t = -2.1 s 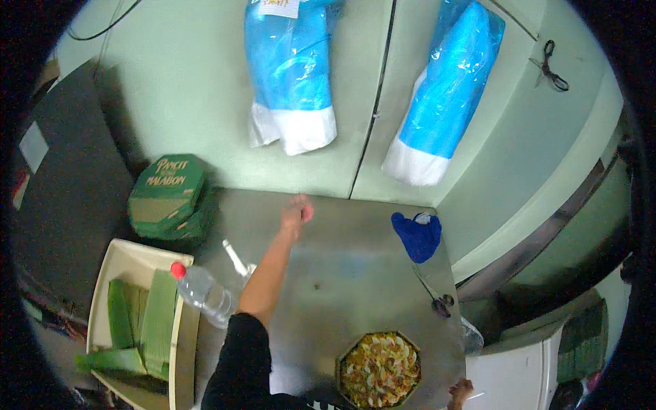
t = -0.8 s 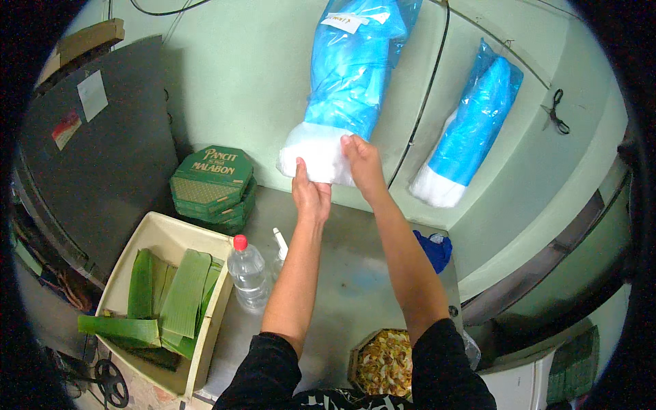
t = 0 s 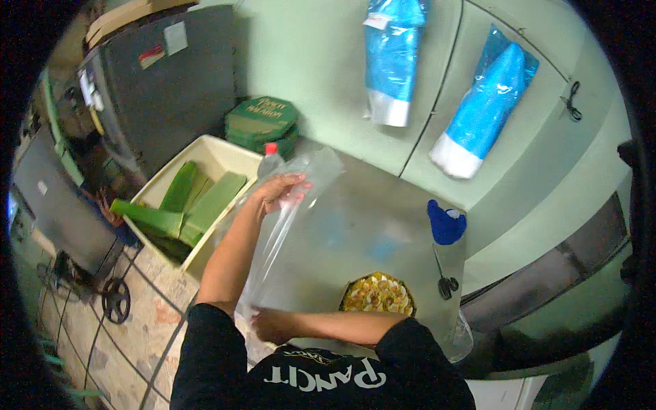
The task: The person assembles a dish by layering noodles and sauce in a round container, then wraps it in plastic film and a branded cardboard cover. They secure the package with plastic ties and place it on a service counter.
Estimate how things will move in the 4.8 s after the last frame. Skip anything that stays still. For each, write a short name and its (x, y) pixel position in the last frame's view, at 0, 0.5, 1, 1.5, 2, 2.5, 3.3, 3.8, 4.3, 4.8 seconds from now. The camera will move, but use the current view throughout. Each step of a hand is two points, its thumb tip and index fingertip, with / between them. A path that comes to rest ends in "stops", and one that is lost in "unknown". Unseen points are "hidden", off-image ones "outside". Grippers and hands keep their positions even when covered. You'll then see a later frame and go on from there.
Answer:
clear plastic sheet: (279, 228) (265, 388) (281, 375) (300, 363) (305, 372) (323, 372) (369, 302) (371, 317) stops
left hand: (303, 176)/(308, 176) (281, 384)/(282, 379) (288, 352)/(290, 348) (282, 322)/(283, 319) (262, 363)/(264, 359) (276, 330)/(279, 331) (325, 226)/(318, 225) (283, 240)/(279, 228) (204, 308)/(208, 313) (229, 308)/(229, 308)
right hand: (270, 336)/(270, 332) (270, 347)/(262, 363) (332, 376)/(333, 365) (356, 364)/(362, 361) (354, 399)/(353, 396) (391, 378)/(389, 377) (425, 275)/(426, 283) (417, 326)/(427, 314) (495, 351)/(502, 348) (372, 389)/(380, 380)

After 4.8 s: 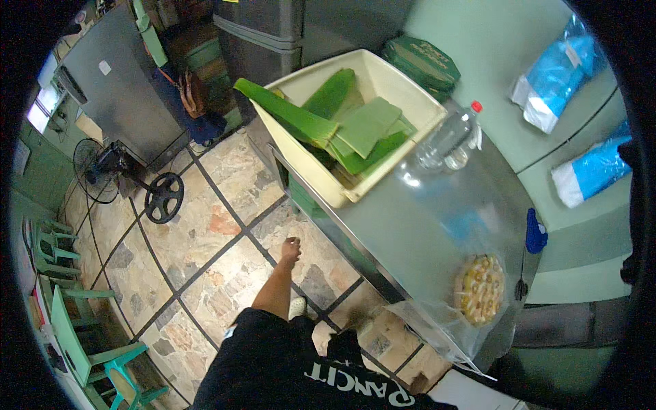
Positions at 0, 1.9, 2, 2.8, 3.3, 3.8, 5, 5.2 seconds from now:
green octagonal cardboard lid: (424, 58) (315, 247) (312, 249) (354, 297) (401, 299) (469, 251) (462, 278) (468, 275)
left hand: (298, 238)/(295, 238) (270, 261)/(268, 258) (267, 259)/(266, 257) (304, 263)/(329, 249) (367, 246)/(400, 233) (443, 205)/(437, 205) (422, 238)/(414, 237) (411, 243)/(410, 233)
right hand: (402, 359)/(411, 353) (319, 281)/(330, 272) (318, 280)/(330, 270) (368, 336)/(357, 334) (414, 328)/(417, 328) (489, 278)/(483, 272) (451, 305)/(453, 301) (445, 309)/(450, 305)

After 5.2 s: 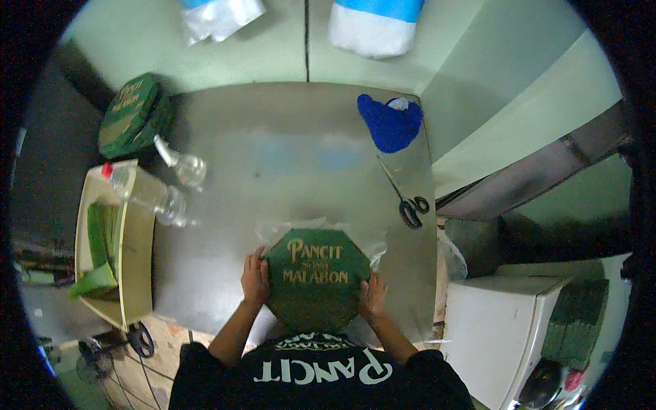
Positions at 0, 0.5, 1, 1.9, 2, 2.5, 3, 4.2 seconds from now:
clear plastic sheet: (367, 242) (367, 242) (367, 242) (367, 242) (367, 242) (325, 358) (311, 341) (299, 312)
black-handled scissors: (405, 200) (405, 200) (405, 200) (405, 200) (401, 196) (459, 233) (417, 293) (317, 319)
left hand: (265, 264)/(261, 252) (314, 259)/(307, 247) (298, 263)/(291, 260) (275, 264)/(264, 255) (282, 266)/(269, 247) (362, 333)/(355, 318) (356, 327)/(353, 321) (341, 359)/(336, 358)
right hand: (364, 283)/(370, 270) (335, 257)/(336, 253) (339, 267)/(338, 256) (388, 244)/(393, 247) (407, 210)/(413, 210) (451, 242)/(458, 234) (418, 278)/(423, 277) (310, 308)/(323, 312)

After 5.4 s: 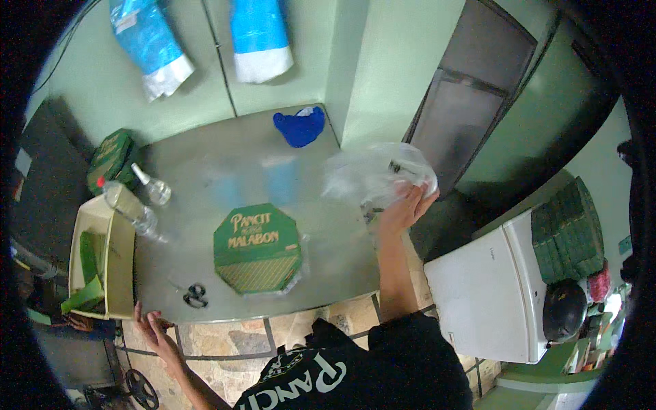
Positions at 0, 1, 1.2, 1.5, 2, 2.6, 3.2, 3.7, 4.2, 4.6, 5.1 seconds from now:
green octagonal cardboard lid: (257, 248) (274, 268) (277, 269) (273, 268) (276, 338) (270, 318) (271, 257) (270, 262) (264, 269) (262, 255) (260, 246)
left hand: (148, 313)/(139, 301) (229, 264)/(233, 272) (236, 265)/(240, 274) (235, 274)/(231, 267) (238, 350)/(222, 332) (229, 337)/(219, 318) (229, 246)/(228, 248) (227, 248)/(229, 252) (248, 236)/(250, 237) (289, 261)/(288, 246) (285, 269)/(295, 254)
right hand: (375, 198)/(388, 188) (314, 252)/(317, 254) (326, 251)/(326, 254) (324, 257)/(325, 252) (341, 342)/(339, 318) (340, 321)/(337, 300) (323, 235)/(324, 241) (320, 241)/(325, 242) (283, 235)/(286, 234) (314, 264)/(316, 258) (315, 284)/(318, 280)

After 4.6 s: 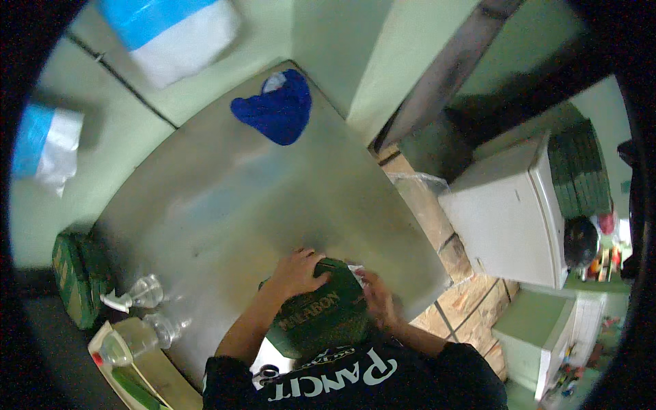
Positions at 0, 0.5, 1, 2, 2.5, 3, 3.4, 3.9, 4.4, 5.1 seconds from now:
green octagonal cardboard lid: (314, 310) (318, 309) (314, 316) (319, 319) (313, 325) stops
black-handled scissors: (266, 374) (266, 374) (266, 374) (266, 374) (238, 352) (241, 396) stops
white plastic tie string: (459, 286) (459, 286) (459, 286) (459, 286) (425, 271) (372, 381) outside (274, 256) (389, 291) (332, 332)
left hand: (329, 281)/(317, 260) (335, 298)/(331, 268) (334, 298)/(327, 268) (269, 290)/(267, 288) (240, 346)/(223, 339) (305, 357)/(292, 347) (293, 364)/(292, 359) (238, 272)/(235, 274) (271, 330)/(266, 329) (315, 311)/(321, 303)
right hand: (361, 277)/(357, 264) (364, 288)/(361, 277) (353, 282)/(345, 269) (363, 240)/(360, 228) (419, 269)/(419, 262) (408, 340)/(406, 338) (395, 319)/(398, 307) (335, 203)/(342, 200) (367, 260)/(369, 256) (321, 276)/(317, 282)

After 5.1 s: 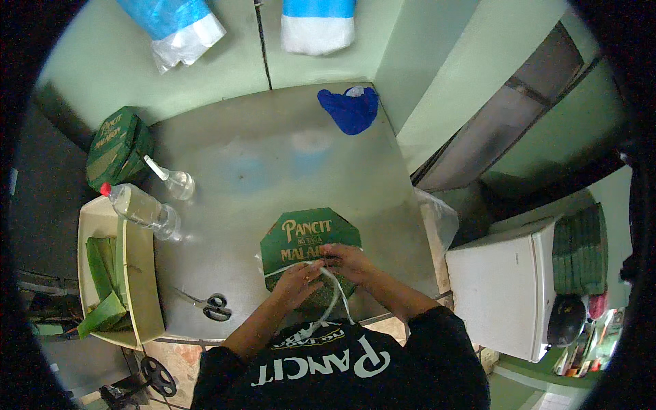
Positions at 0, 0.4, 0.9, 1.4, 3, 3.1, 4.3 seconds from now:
white plastic tie string: (326, 273) (319, 253) (314, 238) (297, 221) (312, 252) (312, 251) (329, 256)
left hand: (312, 267)/(319, 265) (292, 262)/(295, 261) (263, 274)/(261, 273) (253, 262)/(252, 262) (271, 297)/(273, 300) (268, 293)/(270, 297) (278, 229)/(278, 232)
right hand: (329, 243)/(322, 250) (353, 248)/(349, 246) (390, 222)/(390, 237) (341, 183)/(340, 181) (349, 209)/(351, 205) (353, 210)/(356, 206) (379, 279)/(372, 285)

